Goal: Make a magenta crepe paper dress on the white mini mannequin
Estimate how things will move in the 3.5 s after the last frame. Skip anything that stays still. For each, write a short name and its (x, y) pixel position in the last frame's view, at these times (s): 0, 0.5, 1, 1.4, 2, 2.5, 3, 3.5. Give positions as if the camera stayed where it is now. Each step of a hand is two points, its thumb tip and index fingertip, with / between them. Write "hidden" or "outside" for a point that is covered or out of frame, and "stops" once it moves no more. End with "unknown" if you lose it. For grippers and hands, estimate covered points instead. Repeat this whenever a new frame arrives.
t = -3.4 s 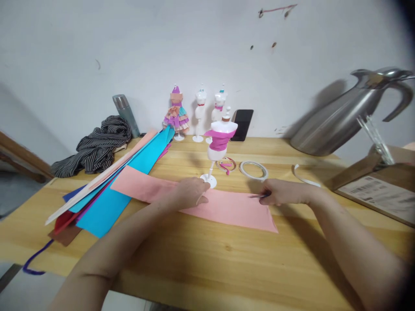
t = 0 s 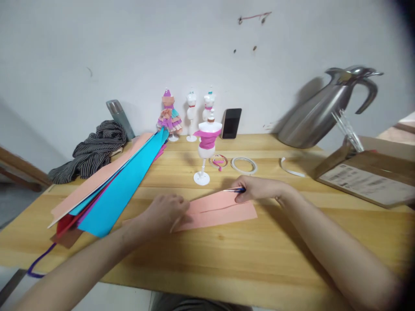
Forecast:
folded peach-pink crepe paper sheet: (201, 212) (206, 200) (210, 206) (208, 206) (211, 210) (215, 213) (222, 176) (223, 174)
small dark-handled scissors: (237, 190) (249, 193) (244, 182) (231, 199) (234, 194) (225, 187) (260, 180) (243, 176)
left hand: (187, 216)/(181, 215) (186, 193)/(188, 194) (198, 213)/(202, 197) (190, 204)/(191, 203) (182, 197)/(181, 198) (172, 194)/(175, 198) unknown
right hand: (238, 203)/(244, 198) (249, 205)/(257, 201) (239, 193)/(246, 189) (236, 206)/(235, 204) (228, 200)/(229, 197) (227, 200)/(218, 191) (236, 188)/(236, 186) (235, 200)/(218, 188)

